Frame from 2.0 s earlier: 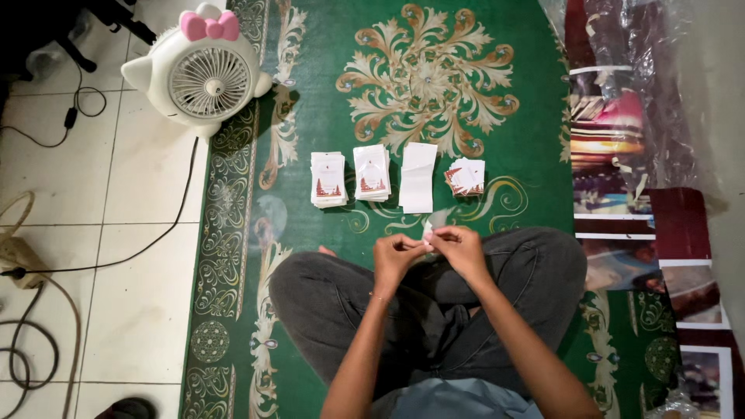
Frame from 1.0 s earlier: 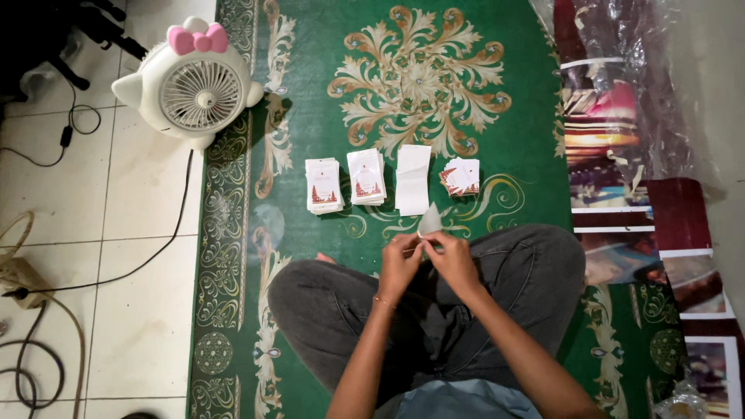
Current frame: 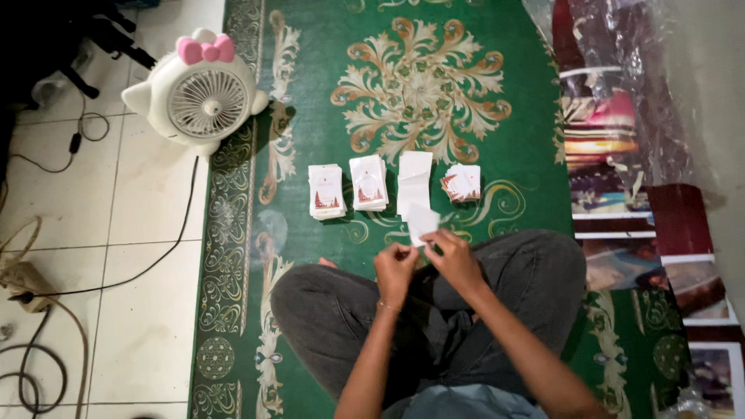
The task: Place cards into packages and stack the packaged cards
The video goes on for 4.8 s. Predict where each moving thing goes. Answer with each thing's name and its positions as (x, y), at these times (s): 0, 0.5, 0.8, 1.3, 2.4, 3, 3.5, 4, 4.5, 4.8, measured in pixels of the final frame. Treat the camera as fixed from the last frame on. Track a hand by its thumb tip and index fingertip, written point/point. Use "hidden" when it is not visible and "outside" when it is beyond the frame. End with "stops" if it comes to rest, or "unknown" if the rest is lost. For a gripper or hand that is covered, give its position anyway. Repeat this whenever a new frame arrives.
clear-fronted white package sleeve: (423, 225) (411, 210) (406, 212) (416, 222) (393, 221) (401, 215) (375, 217) stops
left hand: (414, 247)/(411, 250) (413, 233)/(413, 237) (425, 239)/(420, 230) (399, 227)/(399, 238) (376, 210)/(400, 200) (425, 245)/(425, 207) (384, 229)/(394, 208) (384, 235)/(398, 214) stops
right hand: (428, 246)/(423, 244) (430, 245)/(425, 239) (427, 226)/(427, 230) (432, 229)/(442, 230) (411, 261)/(405, 247) (425, 256)/(410, 233) (469, 195)/(455, 176) (464, 194)/(452, 171) (465, 195)/(457, 175) (463, 196)/(460, 171)

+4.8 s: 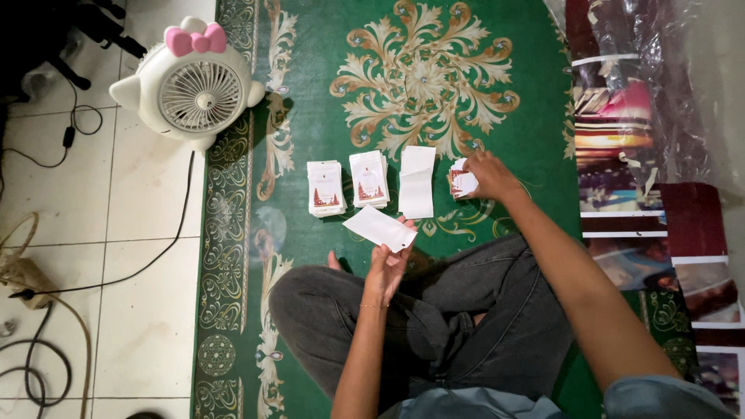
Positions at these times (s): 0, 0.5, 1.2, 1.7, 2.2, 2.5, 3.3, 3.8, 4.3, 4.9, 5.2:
clear-fronted white package sleeve: (380, 228) (381, 230) (382, 218) (385, 218) (386, 220) (391, 220) (385, 220) (399, 226) (413, 238) (433, 241) (439, 245)
white card with red print: (462, 182) (466, 182) (433, 259) (432, 262) (436, 249) (437, 249) (431, 246) (425, 248) (428, 251) (439, 245) (441, 245)
left hand: (382, 245)/(400, 220) (381, 245)/(400, 220) (386, 234)/(408, 208) (401, 242)/(413, 209) (391, 247)/(413, 210) (407, 249)/(418, 209) (411, 257)/(415, 207) (437, 279)/(439, 222) (451, 288)/(451, 229) (417, 240)/(410, 226) (422, 245)/(416, 228)
right hand: (469, 196)/(465, 171) (469, 201)/(466, 169) (436, 273)/(430, 248) (427, 278)/(421, 245) (435, 263)/(424, 252) (434, 259)/(424, 250) (445, 252)/(458, 223) (432, 249)/(442, 251) (421, 249)/(431, 249) (439, 250)/(446, 241) (438, 259)/(447, 245)

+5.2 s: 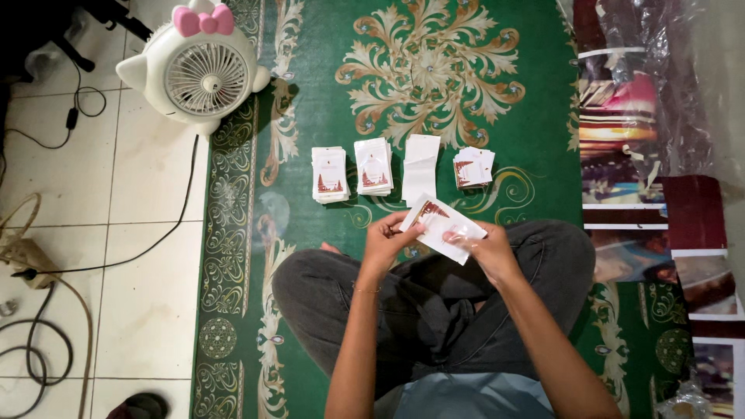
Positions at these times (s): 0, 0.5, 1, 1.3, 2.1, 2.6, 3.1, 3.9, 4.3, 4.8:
clear-fronted white package sleeve: (442, 228) (437, 236) (408, 221) (352, 173) (326, 174) stops
white card with red print: (445, 227) (437, 235) (407, 218) (351, 169) (325, 171) stops
clear-fronted white package sleeve: hidden hidden hidden hidden (414, 168) (414, 168) (420, 172) (415, 165) (422, 180) (416, 196)
left hand: (426, 227)/(419, 211) (419, 232)/(415, 225) (378, 214)/(369, 202) (299, 253)/(299, 243) (304, 257)/(306, 251) (423, 207)/(424, 199) (429, 212)/(425, 201) (423, 177)/(426, 184) (409, 192)/(415, 200) (389, 198)/(393, 191)
right hand: (440, 242)/(449, 229) (446, 243)/(448, 232) (432, 234)/(433, 227) (366, 187)/(372, 183) (377, 165)/(384, 164) (433, 193)/(438, 195) (428, 203)/(433, 198) (428, 188)/(430, 185) (453, 182)/(456, 175) (437, 200)/(439, 196)

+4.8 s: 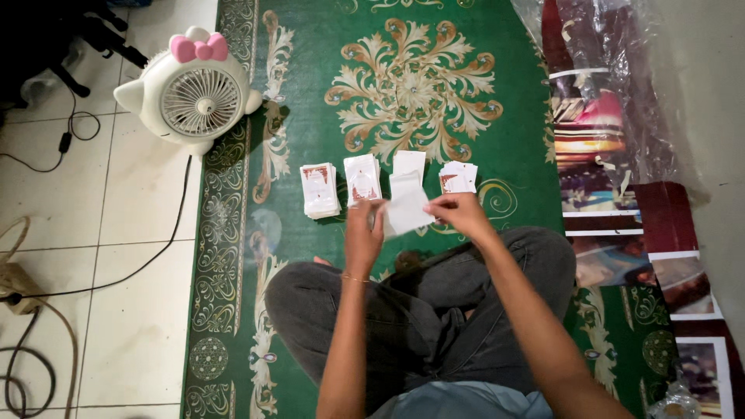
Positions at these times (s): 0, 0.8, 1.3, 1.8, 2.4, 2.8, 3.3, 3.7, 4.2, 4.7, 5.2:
clear-fronted white package sleeve: (407, 206) (410, 192) (412, 191) (408, 191) (415, 203) (416, 207) (425, 224) (427, 229) (458, 200) (463, 197) (441, 196)
left hand: (382, 210)/(385, 204) (414, 213)/(416, 211) (414, 214)/(414, 211) (408, 215)/(405, 216) (398, 207)/(383, 198) (413, 223)/(382, 184) (427, 253)/(432, 209) (429, 256)/(430, 219) (452, 231)/(455, 193) (457, 232)/(459, 196) (440, 228)/(435, 186)
right hand: (428, 212)/(429, 208) (415, 221)/(419, 216) (415, 215)/(420, 214) (419, 217)/(422, 213) (430, 218)/(431, 207) (428, 218)/(431, 208) (427, 238)/(424, 230) (429, 239)/(427, 231) (474, 185)/(478, 183) (475, 193)/(483, 189) (480, 188)/(485, 182)

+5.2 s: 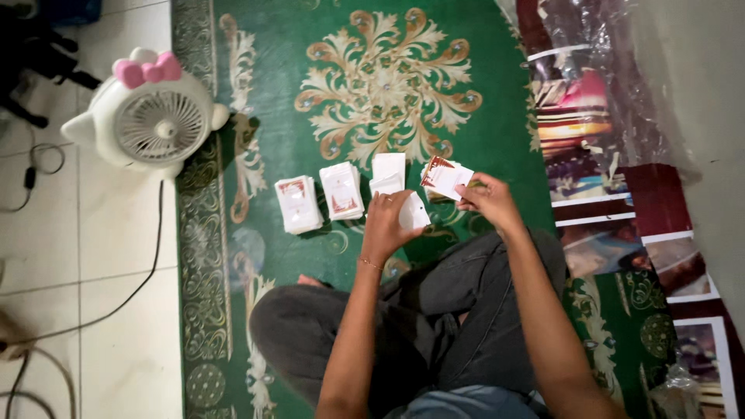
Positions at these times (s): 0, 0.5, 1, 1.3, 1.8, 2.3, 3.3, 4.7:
clear-fronted white package sleeve: (413, 213) (378, 233) (381, 235) (380, 235) (384, 238) (386, 244) (390, 246) (405, 250)
white card with red print: (447, 178) (412, 214) (418, 228) (418, 228) (417, 225) (420, 232) (413, 247) (411, 251)
left hand: (422, 235)/(412, 192) (391, 252)/(375, 212) (400, 257)/(387, 212) (397, 258)/(386, 212) (398, 261)/(390, 216) (402, 268)/(393, 219) (401, 271)/(399, 224) (412, 274)/(416, 226)
right hand: (459, 189)/(465, 181) (431, 220)/(432, 207) (436, 230)/(437, 216) (435, 229)/(436, 219) (429, 230)/(431, 228) (431, 235)/(429, 192) (429, 259)/(420, 253) (423, 243)/(423, 235)

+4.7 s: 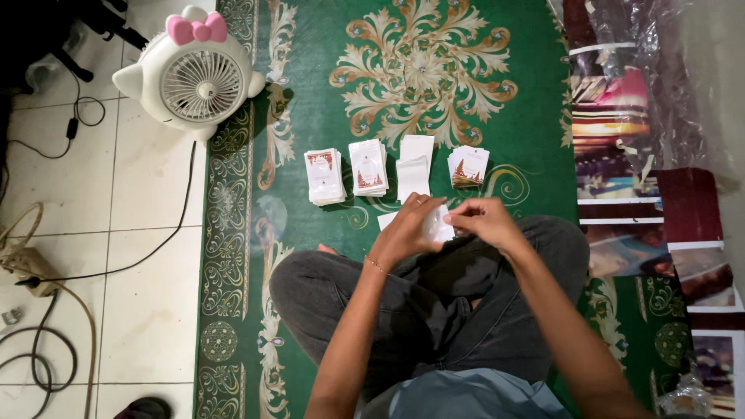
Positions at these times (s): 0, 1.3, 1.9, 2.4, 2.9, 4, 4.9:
clear-fronted white package sleeve: (431, 225) (419, 232) (397, 226) (372, 224) (322, 177) stops
white card with red print: (439, 223) (417, 233) (396, 226) (371, 225) (322, 179) stops
clear-fronted white package sleeve: (413, 172) (413, 172) (413, 172) (413, 172) (413, 172) (407, 171) (401, 196)
left hand: (436, 248)/(445, 201) (407, 235)/(401, 224) (385, 225)/(379, 216) (313, 239)/(307, 223) (294, 262)/(292, 257) (294, 260)/(294, 253) (414, 212)/(410, 208)
right hand: (449, 220)/(450, 213) (450, 220)/(448, 215) (420, 224)/(422, 216) (391, 210)/(391, 201) (317, 161)/(314, 146) (411, 163)/(409, 150) (429, 193)/(432, 186)

